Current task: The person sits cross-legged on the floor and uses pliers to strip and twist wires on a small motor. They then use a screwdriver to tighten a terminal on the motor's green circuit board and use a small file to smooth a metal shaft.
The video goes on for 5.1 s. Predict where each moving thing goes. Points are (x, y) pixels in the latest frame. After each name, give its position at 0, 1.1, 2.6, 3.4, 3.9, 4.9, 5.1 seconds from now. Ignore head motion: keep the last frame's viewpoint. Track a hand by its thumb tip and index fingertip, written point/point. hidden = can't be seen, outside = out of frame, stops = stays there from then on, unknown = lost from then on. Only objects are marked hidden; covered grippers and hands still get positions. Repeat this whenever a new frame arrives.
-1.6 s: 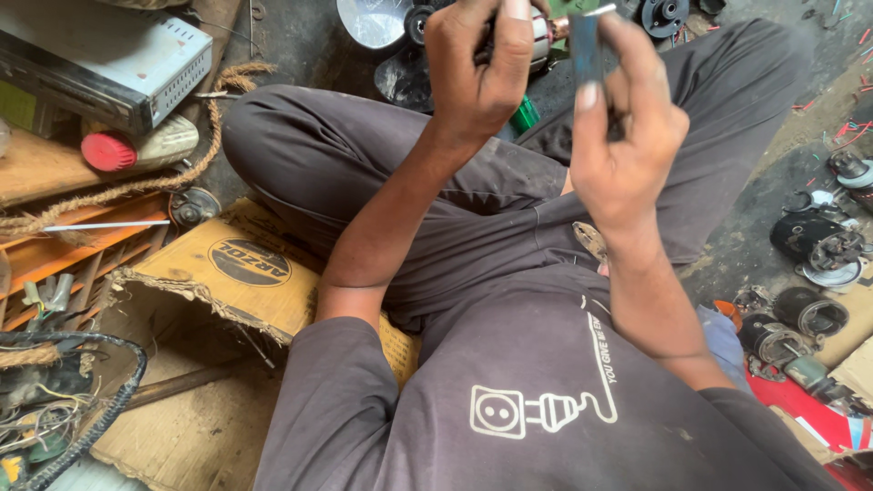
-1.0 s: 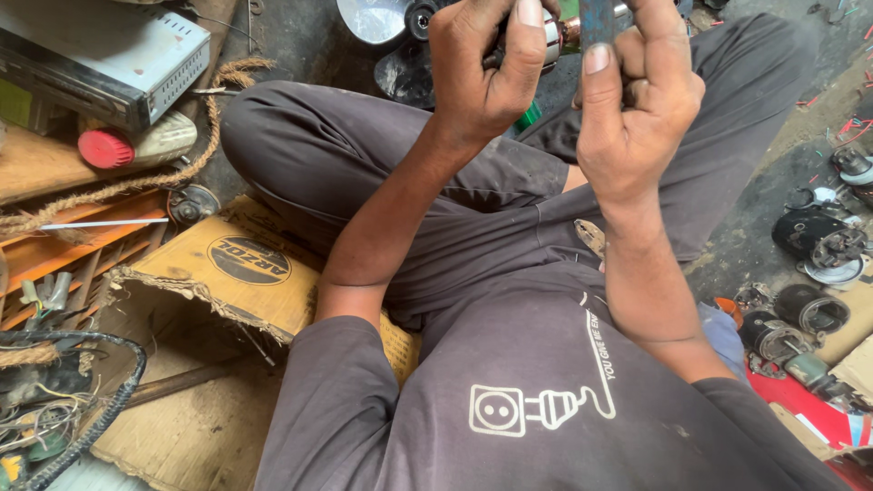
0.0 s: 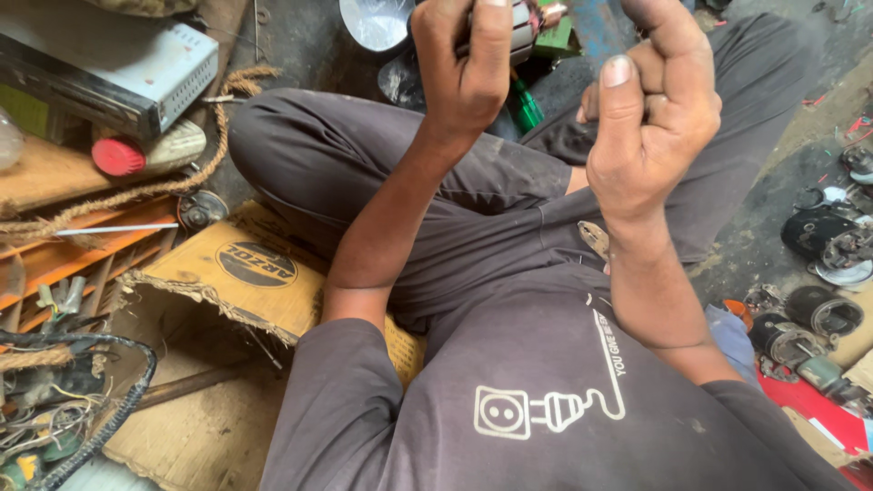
motor armature with metal shaft: (510, 27) (530, 43) (534, 47) (535, 48) (526, 40) (527, 39) (539, 47)
flat blue metal file blade: (603, 38) (583, 26) (587, 76) (590, 64) (582, 48) (637, 52) (617, 72)
left hand: outside/(509, 22) (526, 6)/(542, 13) (522, 1)/(550, 14) (534, 6)/(560, 11) (515, 0)/(530, 24) outside/(527, 3) outside/(559, 23)
right hand: (624, 56)/(642, 8) (587, 29)/outside (591, 89)/(635, 29) (608, 61)/(631, 15) (596, 65)/(619, 16) (641, 61)/(677, 11) (629, 79)/(664, 32)

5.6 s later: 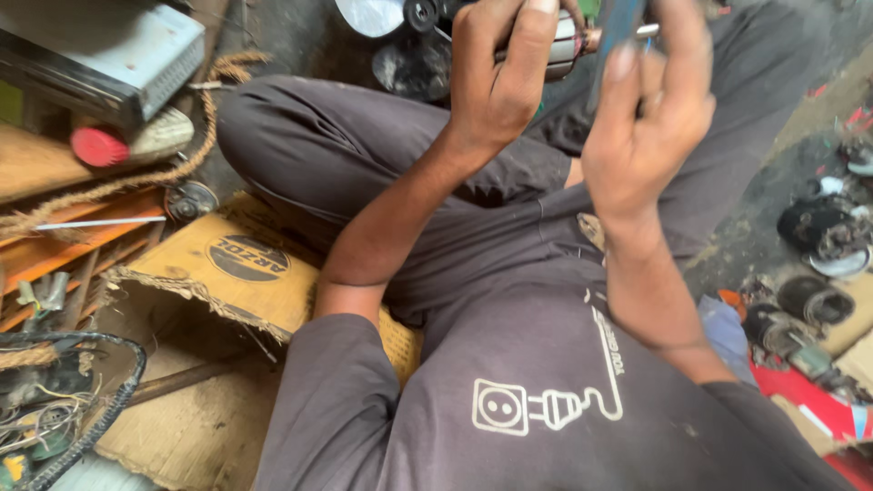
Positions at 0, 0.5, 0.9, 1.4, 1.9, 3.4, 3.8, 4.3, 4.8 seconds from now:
motor armature with metal shaft: (552, 44) (561, 49) (561, 49) (555, 52) (556, 47) (563, 29) (556, 25) (537, 20) (550, 25)
flat blue metal file blade: (615, 38) (623, 39) (618, 49) (618, 55) (619, 51) (617, 36) (607, 41) (597, 36) (616, 21)
left hand: outside/(573, 17) outside/(580, 27) outside/(578, 27) outside/(571, 34) (547, 7)/(550, 40) (593, 6)/(587, 40) (582, 8)/(576, 38) outside/(564, 33) outside/(574, 38)
right hand: (628, 46)/outside (636, 47)/outside (630, 58)/(666, 8) (629, 63)/(661, 22) (626, 62)/(674, 16) (627, 42)/outside (616, 55)/(654, 4) (600, 49)/(632, 7) (630, 23)/(639, 4)

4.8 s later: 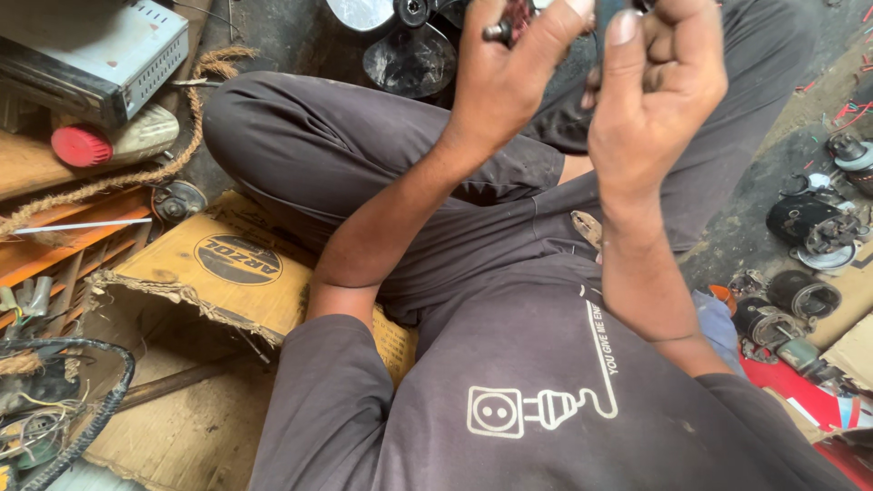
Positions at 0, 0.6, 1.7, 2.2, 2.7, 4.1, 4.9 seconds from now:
motor armature with metal shaft: (543, 20) (546, 19) (550, 24) (545, 17) (544, 24) (522, 18) (524, 20)
flat blue metal file blade: (610, 16) (606, 15) (620, 28) (601, 48) (604, 39) (573, 51) (605, 28)
left hand: outside/(568, 34) outside/(565, 29) outside outside (575, 1)/(581, 8) outside/(540, 34) outside/(548, 38)
right hand: (624, 19)/outside (614, 15)/outside (636, 20)/(658, 0) (597, 64)/(638, 18) (594, 58)/(640, 8) (576, 58)/(611, 17) (619, 10)/outside

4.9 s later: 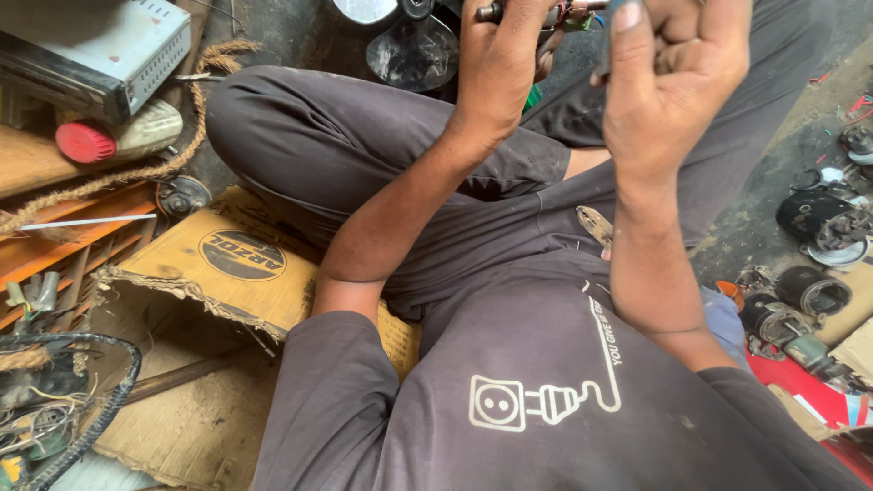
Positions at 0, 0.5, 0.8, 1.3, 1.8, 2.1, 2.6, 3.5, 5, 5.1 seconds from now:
motor armature with metal shaft: (529, 11) (527, 8) (524, 7) (517, 4) (526, 5) (529, 10) (514, 2) (538, 4) (553, 15) (554, 14)
flat blue metal file blade: (612, 19) (582, 18) (611, 20) (589, 36) (597, 21) (583, 26) (563, 62) (598, 19) (636, 38) (641, 27)
left hand: outside/(553, 30) outside/(553, 20) outside/(546, 26) outside/(539, 12) outside/(539, 25) outside/(544, 34) outside/(531, 24) outside/(550, 17) outside/(581, 20) (580, 2)/(584, 6)
right hand: (627, 0)/outside (592, 24)/outside (621, 26)/outside (599, 42)/(625, 16) outside outside/(601, 7) (571, 64)/(596, 21) (611, 12)/outside (652, 40)/(685, 17) (660, 19)/outside

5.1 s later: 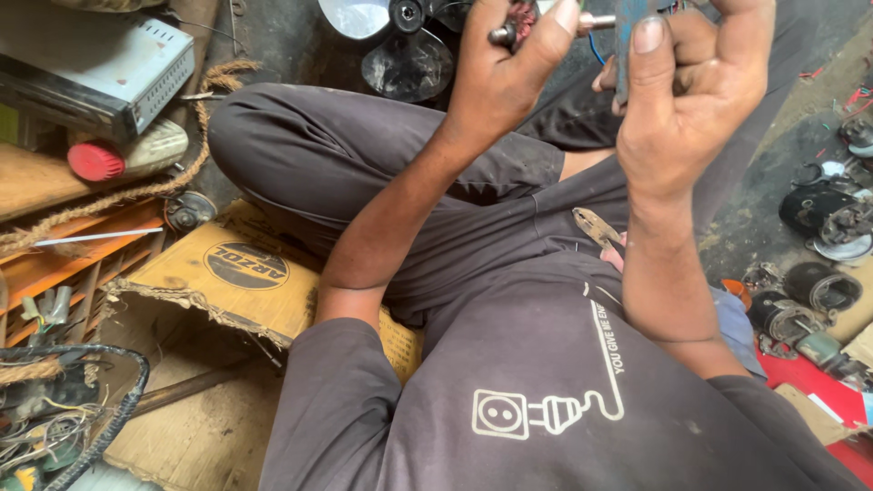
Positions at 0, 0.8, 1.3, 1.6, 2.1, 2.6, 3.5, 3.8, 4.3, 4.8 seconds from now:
motor armature with metal shaft: (543, 22) (528, 20) (526, 18) (522, 17) (518, 16) (524, 17) (558, 24) (578, 18) (563, 35) (536, 43)
flat blue metal file blade: (628, 30) (577, 42) (574, 32) (604, 38) (585, 51) (579, 55) (627, 28) (648, 21) (633, 34) (626, 43)
left hand: (567, 9)/(572, 12) outside/(544, 25) outside/(537, 22) outside/(532, 29) outside/(539, 20) outside/(534, 30) (575, 50)/(586, 32) (598, 48)/(605, 41) (594, 14)/(588, 5) (561, 3)/(562, 20)
right hand: (646, 22)/outside (577, 48)/(614, 3) (585, 29)/outside (597, 49)/(634, 19) (585, 55)/(629, 19) (588, 56)/(613, 27) (641, 21)/outside (669, 1)/outside (662, 13)/outside (623, 56)/(652, 32)

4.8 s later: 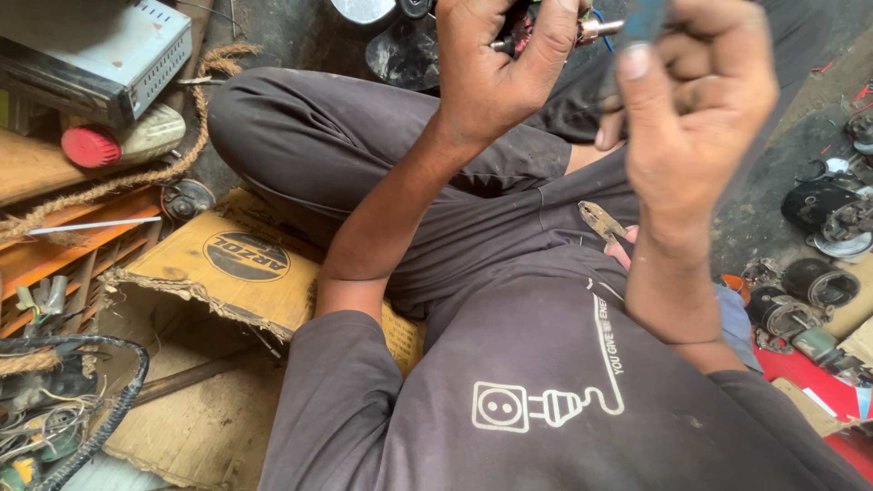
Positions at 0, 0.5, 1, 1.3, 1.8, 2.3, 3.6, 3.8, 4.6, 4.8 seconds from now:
motor armature with metal shaft: (546, 31) (544, 31) (536, 27) (530, 27) (532, 25) (520, 24) (549, 83) (549, 91) (547, 90) (546, 98)
flat blue metal file blade: (638, 33) (596, 35) (590, 31) (613, 72) (608, 69) (593, 87) (679, 119) (666, 137) (665, 138) (671, 128)
left hand: outside/(574, 7) outside/(568, 11) outside/(560, 15) outside/(544, 24) outside/(533, 30) outside/(525, 27) (562, 28)/(576, 58) (579, 48)/(584, 67) (578, 48)/(585, 59) (580, 58)/(584, 74)
right hand: (635, 46)/(665, 22) (596, 46)/outside (592, 47)/outside (611, 89)/(648, 24) (595, 98)/(637, 32) (601, 107)/(629, 40) (680, 131)/(708, 106) (663, 165)/(686, 140) (659, 156)/(681, 137) (681, 160)/(699, 137)

